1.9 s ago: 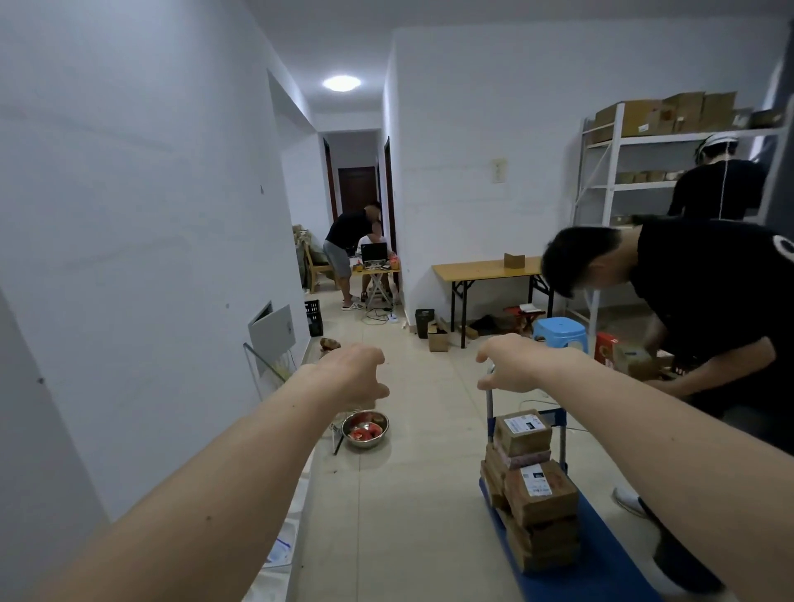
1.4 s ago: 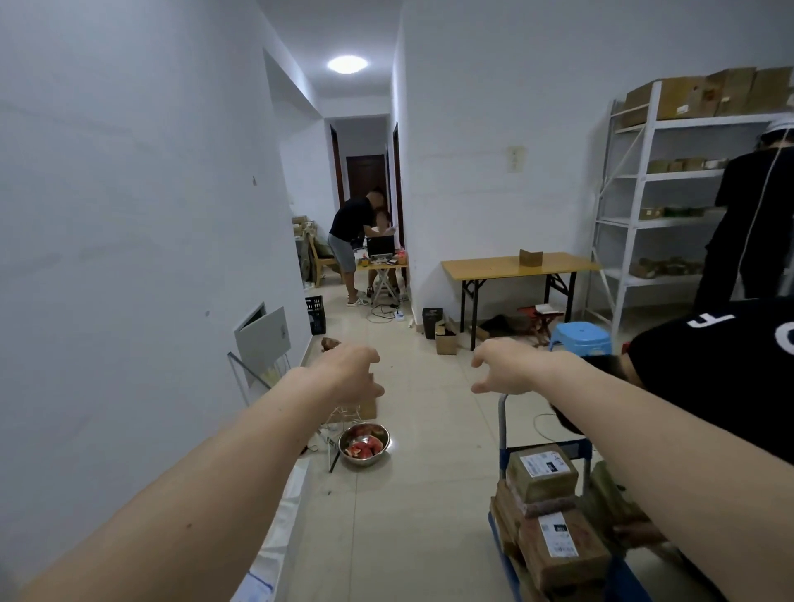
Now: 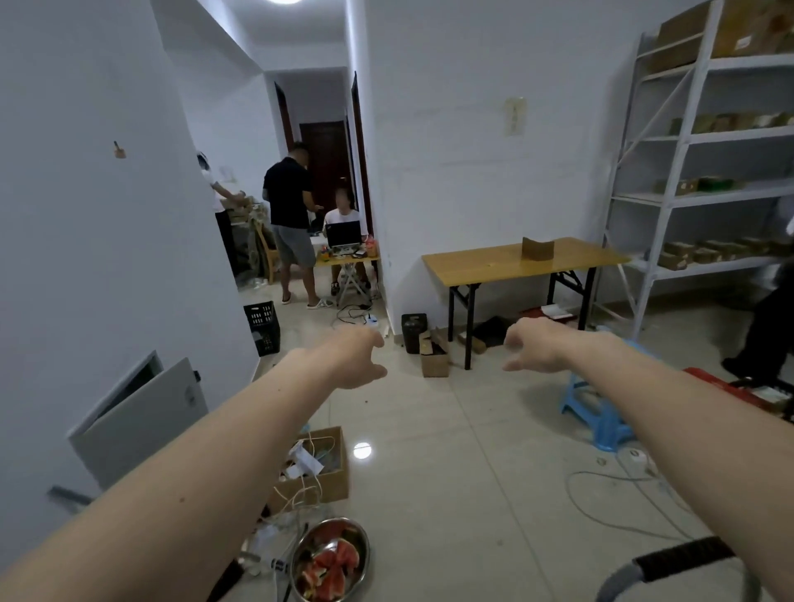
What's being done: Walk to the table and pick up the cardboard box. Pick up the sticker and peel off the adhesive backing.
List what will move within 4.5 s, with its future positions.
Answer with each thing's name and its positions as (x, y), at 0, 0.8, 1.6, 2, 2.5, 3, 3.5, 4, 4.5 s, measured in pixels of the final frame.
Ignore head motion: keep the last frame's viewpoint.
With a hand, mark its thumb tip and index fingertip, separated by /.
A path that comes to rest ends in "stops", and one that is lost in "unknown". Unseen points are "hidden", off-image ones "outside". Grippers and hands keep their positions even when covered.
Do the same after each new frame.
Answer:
left hand: (386, 368)/(382, 338) (422, 266)/(422, 256) (470, 240)/(469, 236) (476, 228)/(476, 225) (502, 226)/(502, 225) (527, 228)/(526, 228) (536, 227)/(536, 228) (535, 230)/(533, 229) (531, 240)/(528, 237)
right hand: (497, 364)/(508, 354) (473, 275)/(479, 269) (495, 239)/(499, 236) (499, 229)/(503, 227) (515, 224)/(519, 222) (539, 226)/(540, 224) (546, 227)/(546, 227) (546, 230)/(543, 229) (537, 238)/(532, 236)

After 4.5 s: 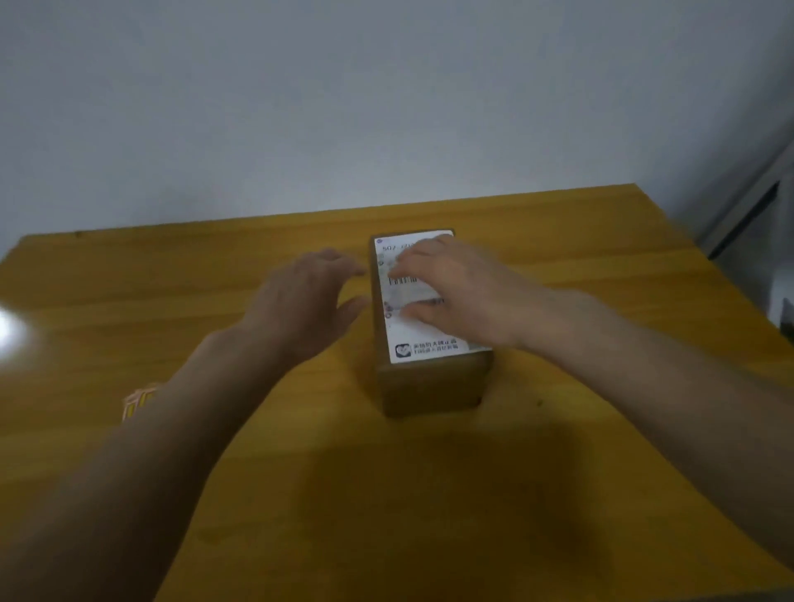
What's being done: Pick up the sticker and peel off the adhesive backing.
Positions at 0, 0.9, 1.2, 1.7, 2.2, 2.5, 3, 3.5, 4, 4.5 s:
yellow and red fragile sticker: hidden (154, 422) (154, 422) (199, 409) (258, 565) outside outside outside outside outside
left hand: (369, 296)/(369, 260) (195, 533)/(177, 484) (146, 476)/(117, 437) (140, 481)/(119, 446) outside/(177, 551) outside outside (409, 596)/outside outside outside
right hand: (395, 303)/(381, 264) (221, 562)/(216, 500) (168, 478)/(163, 419) (184, 472)/(205, 398) outside/(259, 532) outside outside (433, 583)/(434, 595) outside outside

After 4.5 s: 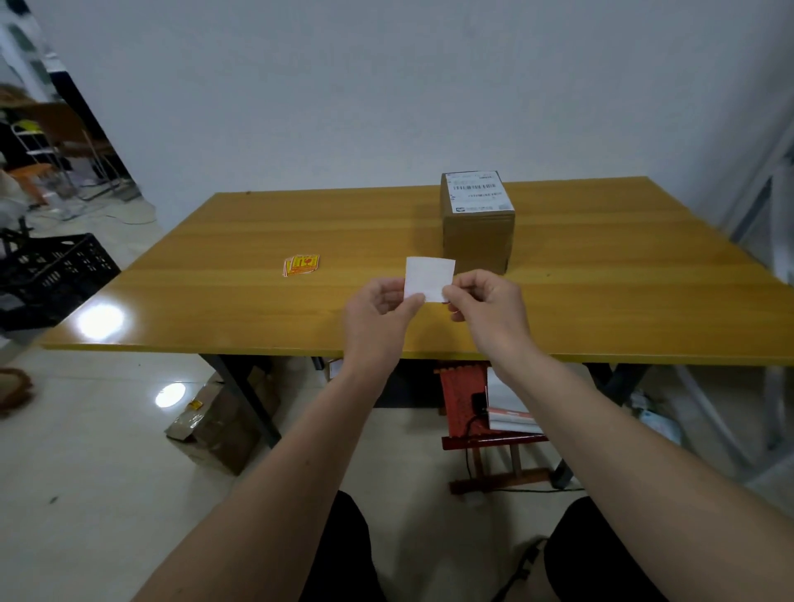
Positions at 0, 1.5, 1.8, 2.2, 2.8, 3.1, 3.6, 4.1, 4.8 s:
yellow and red fragile sticker: (429, 279) (424, 297) (424, 302) (427, 294) (430, 302) (431, 308) (429, 307) stops
left hand: (423, 292)/(414, 280) (424, 297)/(430, 286) (419, 297)/(428, 292) (415, 298)/(417, 294) (426, 296)/(421, 282) (426, 308)/(433, 298) (425, 311)/(432, 294) (426, 309)/(427, 299) (420, 306)/(424, 301)
right hand: (447, 288)/(445, 293) (421, 281)/(418, 277) (424, 283)/(420, 269) (440, 284)/(435, 288) (436, 286)/(442, 274) (418, 287)/(427, 293) (417, 293)/(428, 299) (417, 297)/(420, 298) (411, 290)/(418, 298)

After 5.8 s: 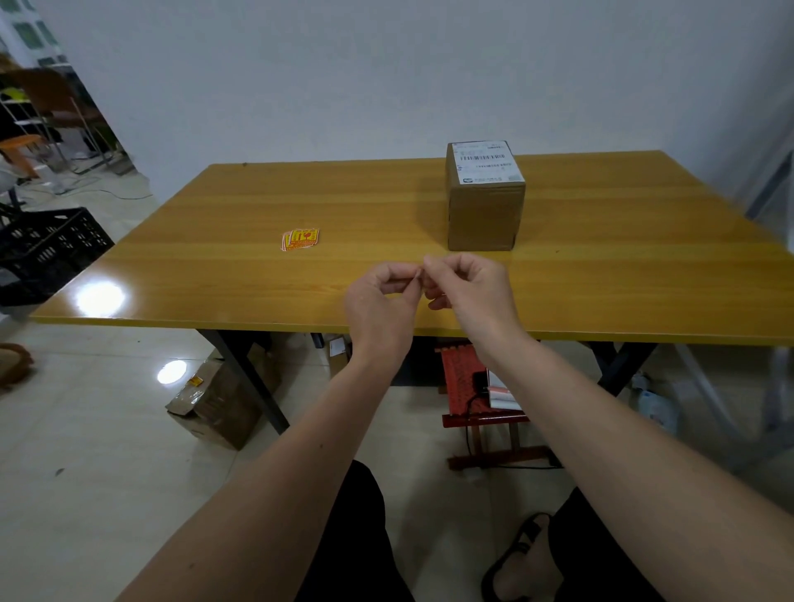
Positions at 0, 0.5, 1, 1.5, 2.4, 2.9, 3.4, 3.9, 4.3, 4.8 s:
yellow and red fragile sticker: (426, 282) (426, 282) (427, 283) (428, 288) (435, 279) (421, 282) (411, 268) (434, 274) (439, 276) (454, 265)
white sticker backing paper: hidden hidden hidden hidden (441, 270) (433, 281) (450, 276) (477, 294) hidden hidden
left hand: (423, 275)/(425, 271) (426, 279)/(428, 273) (429, 280)/(429, 273) (426, 290)/(432, 277) (425, 272)/(429, 271) (404, 264)/(412, 268) (387, 254)/(391, 254) (416, 255)/(415, 254) (419, 254)/(418, 254) (425, 263)/(422, 263)
right hand: (423, 261)/(421, 278) (421, 266)/(422, 281) (424, 269)/(423, 282) (424, 277)/(425, 288) (433, 287)/(433, 295) (442, 289)/(446, 295) (470, 283)/(474, 288) (488, 285)/(481, 278) (447, 273)/(452, 280) (464, 263)/(468, 272)

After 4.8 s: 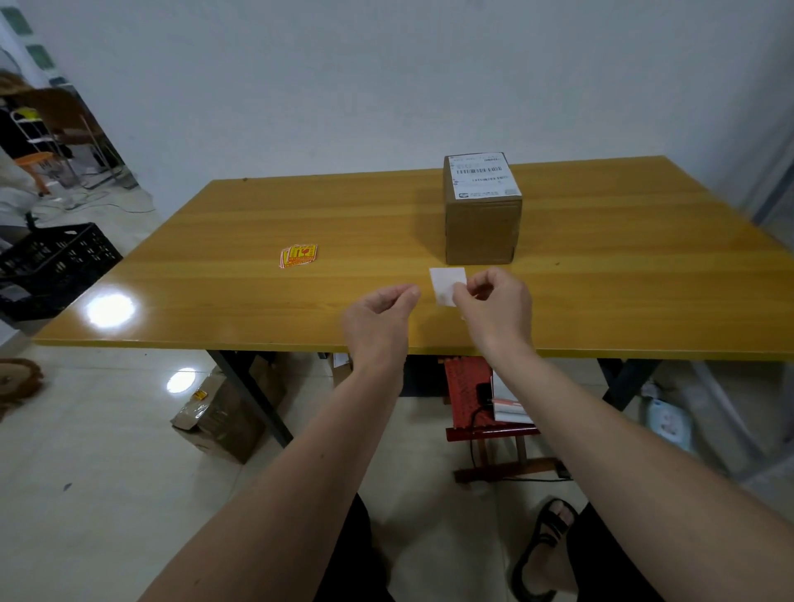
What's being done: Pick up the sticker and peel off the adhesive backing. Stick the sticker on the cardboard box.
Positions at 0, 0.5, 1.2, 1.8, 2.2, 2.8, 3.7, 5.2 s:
yellow and red fragile sticker: (448, 285) (440, 288) (421, 283) (429, 307) (428, 300) (456, 270) (486, 222) (485, 221)
left hand: (418, 285)/(415, 284) (433, 289)/(432, 286) (413, 294)/(412, 282) (432, 297)/(424, 281) (418, 290)/(413, 290) (440, 269)/(438, 269) (468, 223)/(466, 186) (473, 210)/(467, 189)
right hand: (458, 283)/(462, 292) (424, 292)/(461, 291) (436, 295)/(436, 302) (458, 304)/(451, 302) (461, 283)/(453, 253) (468, 263)/(470, 264) (497, 221)/(498, 218) (507, 216)/(496, 224)

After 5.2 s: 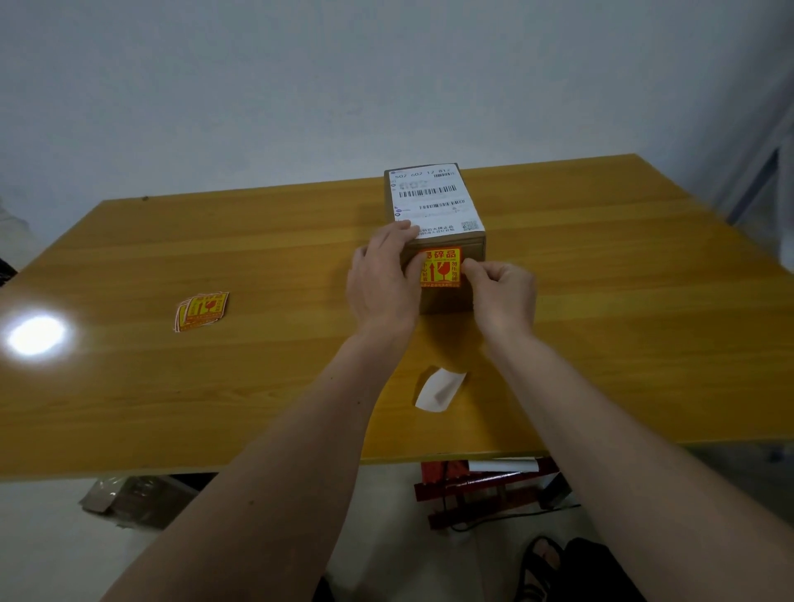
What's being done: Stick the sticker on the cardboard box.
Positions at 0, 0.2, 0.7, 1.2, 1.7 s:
left hand: (421, 252)/(412, 223) (419, 252)/(410, 224) (419, 270)/(410, 224) (424, 276)/(411, 225) (426, 280)/(411, 227)
right hand: (468, 258)/(453, 273) (484, 258)/(485, 262) (461, 241)/(468, 210) (451, 257)/(463, 216) (445, 273)/(463, 223)

